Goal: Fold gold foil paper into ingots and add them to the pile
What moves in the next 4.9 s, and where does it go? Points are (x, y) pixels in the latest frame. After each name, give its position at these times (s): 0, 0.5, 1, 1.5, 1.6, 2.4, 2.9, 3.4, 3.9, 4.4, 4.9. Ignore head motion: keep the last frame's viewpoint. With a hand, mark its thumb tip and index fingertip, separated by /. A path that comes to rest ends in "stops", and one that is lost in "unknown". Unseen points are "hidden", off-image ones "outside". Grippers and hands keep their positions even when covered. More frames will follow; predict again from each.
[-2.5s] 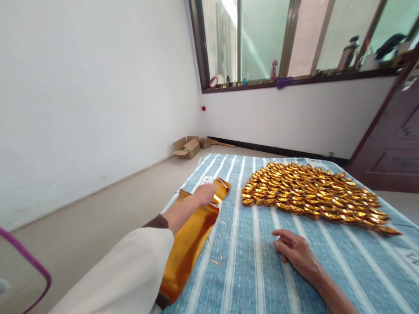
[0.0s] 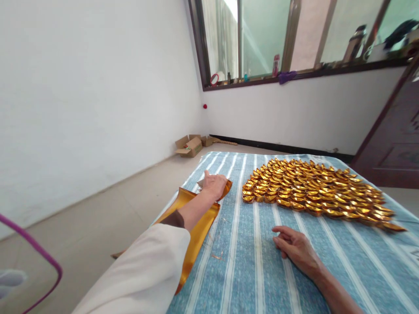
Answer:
gold foil sheet with white back: (219, 187) (278, 223) (279, 244) (282, 241) (281, 235) (281, 235) (276, 234) (275, 231) stops
left hand: (232, 183)/(231, 178) (267, 202)/(269, 199) (260, 240)/(263, 237) (260, 231)/(265, 224) (278, 253)/(278, 237) (278, 253)/(279, 262) (296, 278)/(304, 271) (306, 293)/(296, 258) (306, 286)/(293, 249) (306, 282)/(291, 246) (305, 283)/(291, 246)
right hand: (273, 237)/(270, 233) (283, 233)/(277, 227) (297, 217)/(290, 212) (292, 231)/(290, 227) (293, 231)/(290, 228) (297, 246)/(294, 235) (291, 247)/(290, 250) (286, 237)/(287, 236) (289, 235)/(291, 231) (288, 232)/(293, 233) (288, 233)/(294, 236)

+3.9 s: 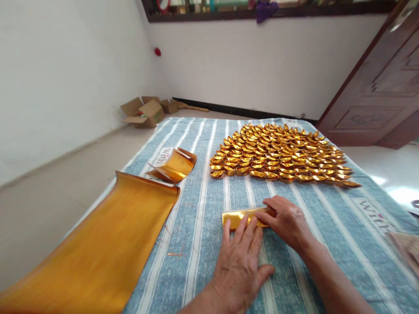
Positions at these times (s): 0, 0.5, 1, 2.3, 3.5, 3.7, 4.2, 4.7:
left hand: (276, 267)/(264, 228) (277, 264)/(262, 225) (276, 264)/(262, 225) (270, 265)/(261, 224) (273, 266)/(260, 225) (265, 262)/(256, 226) (240, 253)/(241, 233) (227, 247)/(230, 234)
right hand: (259, 212)/(262, 207) (259, 210)/(264, 210) (259, 210)/(265, 212) (259, 217)/(265, 215) (263, 218)/(257, 218) stops

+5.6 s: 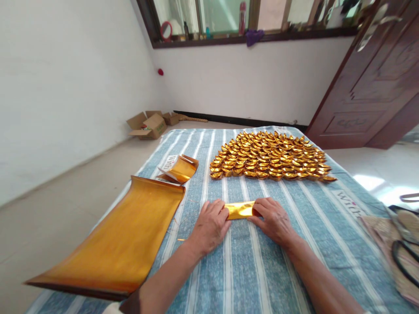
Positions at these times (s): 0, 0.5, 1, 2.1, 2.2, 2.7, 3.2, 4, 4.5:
gold foil sheet with white back: (240, 210) (243, 207) (247, 218) (250, 222) (250, 221) (249, 221) (250, 205) (252, 213) (251, 210)
left hand: (228, 221)/(231, 217) (231, 208)/(233, 214) (233, 208)/(232, 210) (229, 201)/(232, 214) (231, 207)/(231, 214) (227, 210)/(230, 211) (229, 208)/(234, 210) (236, 224)/(238, 228) (235, 217)/(234, 222)
right hand: (249, 216)/(254, 215) (254, 208)/(254, 214) (252, 209)/(259, 223) (254, 212)/(259, 224) (254, 212)/(260, 224) (255, 217)/(257, 222) (268, 202)/(261, 205) (243, 228)/(247, 231) (245, 220)/(246, 228)

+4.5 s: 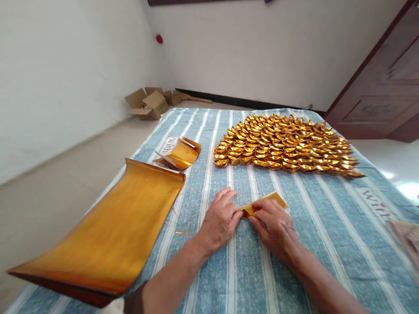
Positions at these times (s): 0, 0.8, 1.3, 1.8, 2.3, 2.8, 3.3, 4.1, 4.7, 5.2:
left hand: (240, 211)/(239, 217) (266, 259)/(260, 229) (265, 256)/(259, 226) (264, 256)/(258, 225) (265, 256)/(257, 226) (266, 256)/(257, 224) (263, 254)/(256, 219) (260, 257)/(255, 219) stops
right hand: (252, 216)/(252, 223) (257, 212)/(256, 222) (255, 212)/(256, 222) (255, 212)/(257, 222) (255, 211)/(258, 222) (255, 211)/(257, 220) (255, 211)/(256, 220) (255, 210)/(256, 220) (255, 211)/(254, 218) (259, 213)/(259, 218)

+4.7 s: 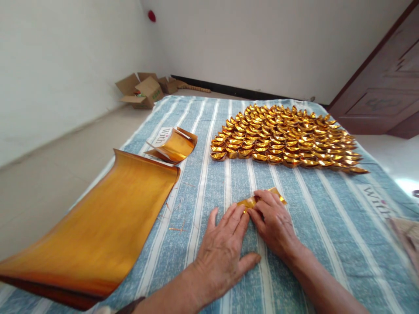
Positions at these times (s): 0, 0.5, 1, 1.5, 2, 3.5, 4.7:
gold foil sheet with white back: (255, 201) (255, 202) (255, 203) (256, 203) (255, 204) (261, 204) (253, 219)
left hand: (256, 254)/(253, 215) (257, 253)/(252, 214) (260, 254)/(253, 216) (255, 254)/(251, 213) (253, 251)/(246, 211) (253, 242)/(250, 212) (237, 210)/(239, 204)
right hand: (253, 207)/(252, 215) (256, 209)/(257, 215) (255, 211)/(257, 215) (257, 212)/(259, 215) (258, 212)/(257, 214) (276, 195)/(271, 195) (263, 218)/(259, 219)

